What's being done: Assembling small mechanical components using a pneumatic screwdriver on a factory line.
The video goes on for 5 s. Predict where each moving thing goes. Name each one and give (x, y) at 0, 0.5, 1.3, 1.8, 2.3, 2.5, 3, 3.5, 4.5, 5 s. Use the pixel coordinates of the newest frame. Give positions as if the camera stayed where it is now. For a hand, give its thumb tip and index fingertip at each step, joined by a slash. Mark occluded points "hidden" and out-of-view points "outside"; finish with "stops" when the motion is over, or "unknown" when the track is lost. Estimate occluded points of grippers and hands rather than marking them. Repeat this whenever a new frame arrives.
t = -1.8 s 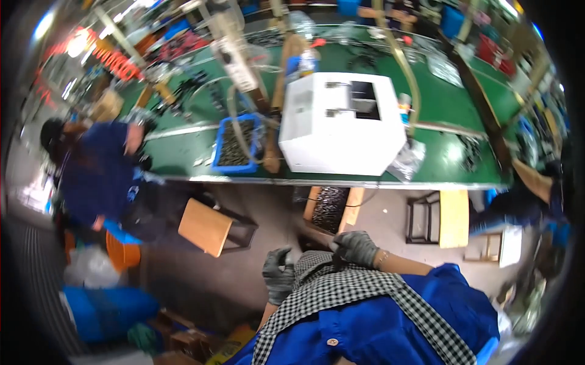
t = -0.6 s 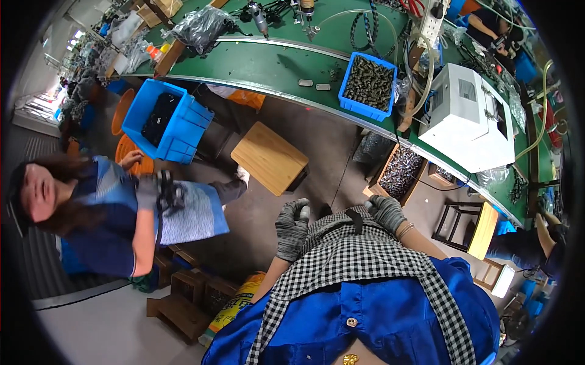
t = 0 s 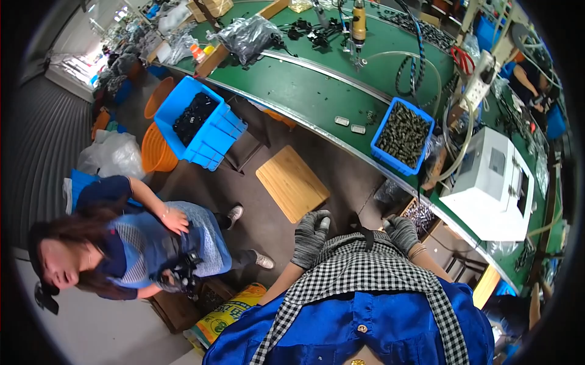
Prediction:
left hand: (326, 219)/(326, 213) (344, 191)/(342, 184) (358, 179)/(357, 173) (359, 176)/(357, 170) (361, 175)/(360, 169) (359, 168)/(359, 164) (368, 142)/(367, 139) (367, 140)/(367, 138) (373, 148)/(378, 145) (368, 150)/(376, 143)
right hand: (386, 224)/(388, 223) (395, 187)/(396, 182) (396, 179)/(396, 174) (396, 177)/(396, 175) (395, 179)/(395, 176) (392, 179)/(392, 176) (390, 173)/(390, 173) (384, 173)/(395, 168) (398, 179)/(400, 180) (397, 177)/(399, 177)

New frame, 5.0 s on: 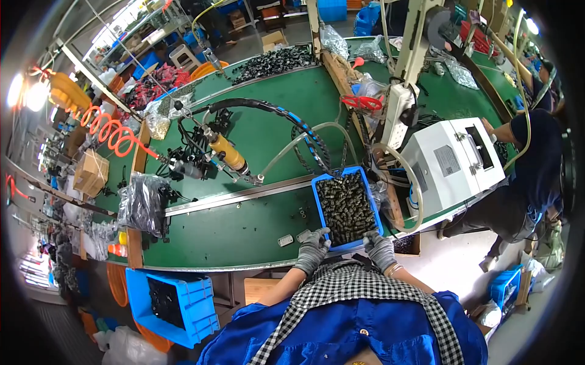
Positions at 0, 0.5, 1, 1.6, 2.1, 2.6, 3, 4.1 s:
black brake lever assembly: hidden hidden hidden (169, 196) (173, 196) (165, 178) (184, 179) (231, 238)
black brake lever assembly: hidden hidden hidden (173, 173) (173, 173) (173, 173) (193, 178) (222, 231)
left hand: (327, 242)/(328, 231) (328, 255)/(325, 244) (307, 260)/(302, 252) (210, 226)/(205, 222) (189, 193)/(184, 197) (172, 181)/(170, 181) (178, 175)/(181, 177) (239, 247)/(237, 251)
right hand: (366, 239)/(367, 236) (364, 237)/(365, 234) (367, 238)/(366, 234) (312, 223)/(310, 218) (242, 229)/(242, 223) (238, 224)/(237, 218) (243, 225)/(245, 221) (232, 226)/(236, 214)

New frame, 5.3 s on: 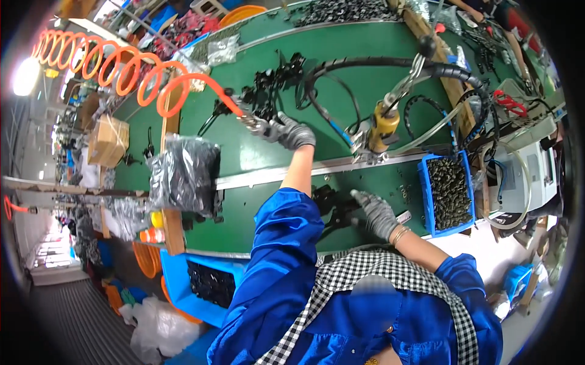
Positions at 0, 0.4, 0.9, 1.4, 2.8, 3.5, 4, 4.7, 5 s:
black brake lever assembly: (267, 109) (267, 109) (271, 189) (304, 184) (326, 184) stops
small rectangular metal lid: hidden hidden hidden hidden (381, 230) hidden hidden (359, 230) (362, 226)
black rubber gasket: hidden hidden hidden hidden hidden (218, 219) (218, 219) (245, 227) (247, 228)
left hand: (292, 115)/(275, 122) (313, 131)/(305, 122) (284, 187)/(277, 186) (299, 191)/(288, 188) (304, 242)/(295, 234) (267, 248)/(257, 245) (231, 218)/(220, 218) (252, 224)/(242, 224) (253, 223)/(244, 225)
right hand: (355, 219)/(355, 190) (354, 220)/(349, 196) (348, 214)/(341, 194) (351, 215)/(347, 197) (387, 218)/(386, 212) (370, 229)/(366, 221) (371, 226)/(372, 218) (367, 221)/(366, 213) (371, 218)/(370, 211)

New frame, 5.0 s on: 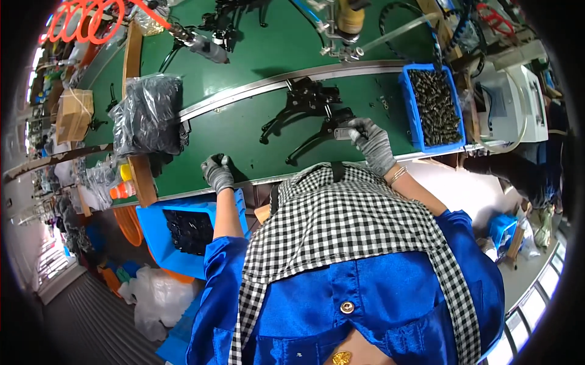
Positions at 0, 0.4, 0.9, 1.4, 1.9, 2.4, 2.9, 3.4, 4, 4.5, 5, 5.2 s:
small rectangular metal lid: (345, 133) (342, 133) (338, 124) (333, 129) (333, 119) (328, 115) (299, 86) hidden hidden hidden hidden hidden
small rectangular metal lid: (372, 139) (372, 139) (372, 139) (372, 139) (372, 139) (372, 139) (372, 139) (372, 139) (368, 141) (372, 131) (312, 117) (326, 115)
black rubber gasket: (218, 160) (267, 136) (335, 126) (333, 129) (332, 119) (328, 114) (297, 86) hidden hidden hidden hidden hidden
black rubber gasket: hidden hidden hidden hidden hidden hidden hidden hidden hidden (199, 129) (310, 117) (324, 115)
left hand: (224, 155)/(215, 158) (276, 140)/(270, 132) (340, 134)/(335, 119) (326, 133)/(325, 127) (324, 122)/(323, 112) (315, 118)/(313, 108) (289, 91)/(290, 87) (296, 91)/(295, 88) (201, 132)/(192, 133) (200, 133)/(192, 135) (302, 123)/(305, 114) (314, 115)/(316, 102)
right hand: (353, 132)/(351, 124) (351, 128)/(346, 121) (345, 120)/(339, 114) (338, 133)/(335, 126) (344, 119)/(341, 114) (334, 108)/(334, 104) (305, 79)/(306, 75) (311, 81)/(311, 76) (375, 133)/(373, 129) (374, 133)/(378, 128) (321, 108)/(317, 105) (334, 105)/(328, 105)

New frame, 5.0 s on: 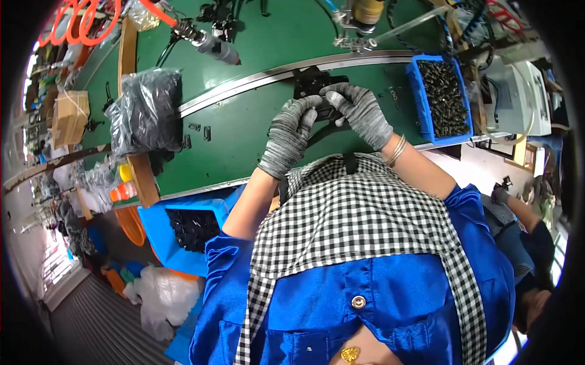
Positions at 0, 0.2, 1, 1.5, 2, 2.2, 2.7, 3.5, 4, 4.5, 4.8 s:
small rectangular metal lid: (324, 106) (342, 104) (344, 107) (344, 104) (324, 97) (322, 100) hidden hidden hidden hidden hidden
black rubber gasket: (322, 106) (337, 104) (341, 107) (341, 106) (322, 98) (321, 101) hidden hidden hidden hidden hidden
left hand: (314, 113)/(316, 103) (328, 104)/(329, 90) (331, 104)/(332, 103) (330, 103)/(328, 95) (319, 107)/(314, 98) (318, 110)/(312, 101) (316, 116)/(308, 110) (308, 119)/(303, 114) (223, 128)/(211, 127) (179, 133)/(173, 143) (151, 111)/(152, 112)
right hand: (334, 97)/(328, 93) (348, 94)/(340, 94) (347, 110)/(347, 101) (356, 102)/(351, 95) (348, 76)/(350, 73) (343, 79)/(348, 76) (341, 84)/(346, 77) (339, 87)/(339, 77) (369, 91)/(368, 80) (394, 104)/(392, 95) (388, 108)/(385, 99)

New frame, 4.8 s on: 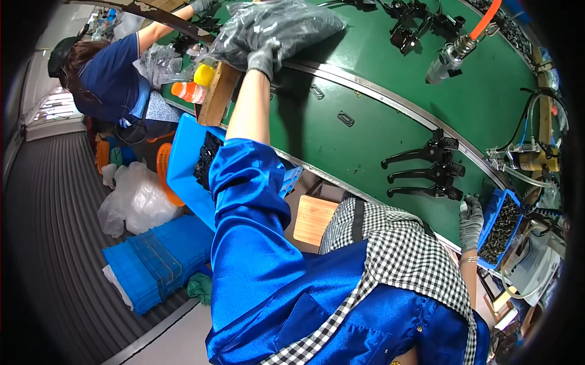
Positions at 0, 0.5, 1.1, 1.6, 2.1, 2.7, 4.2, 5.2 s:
bunch of black rubber gaskets: hidden (298, 95) (316, 111) (318, 107) (330, 111) (335, 126) stops
left hand: (277, 42)/(276, 44) (290, 74)/(273, 70) (257, 94)/(240, 91) (324, 100)/(307, 86) (345, 118)/(338, 105) (330, 227)/(321, 224) (316, 287)/(319, 289) (324, 287)/(325, 287)
right hand: (465, 206)/(468, 198) (462, 212)/(465, 204) (466, 213)/(469, 207) (463, 214)/(467, 205) (445, 223)/(449, 215) (438, 211)/(446, 199) (382, 125)/(411, 71) (400, 81)/(428, 61)

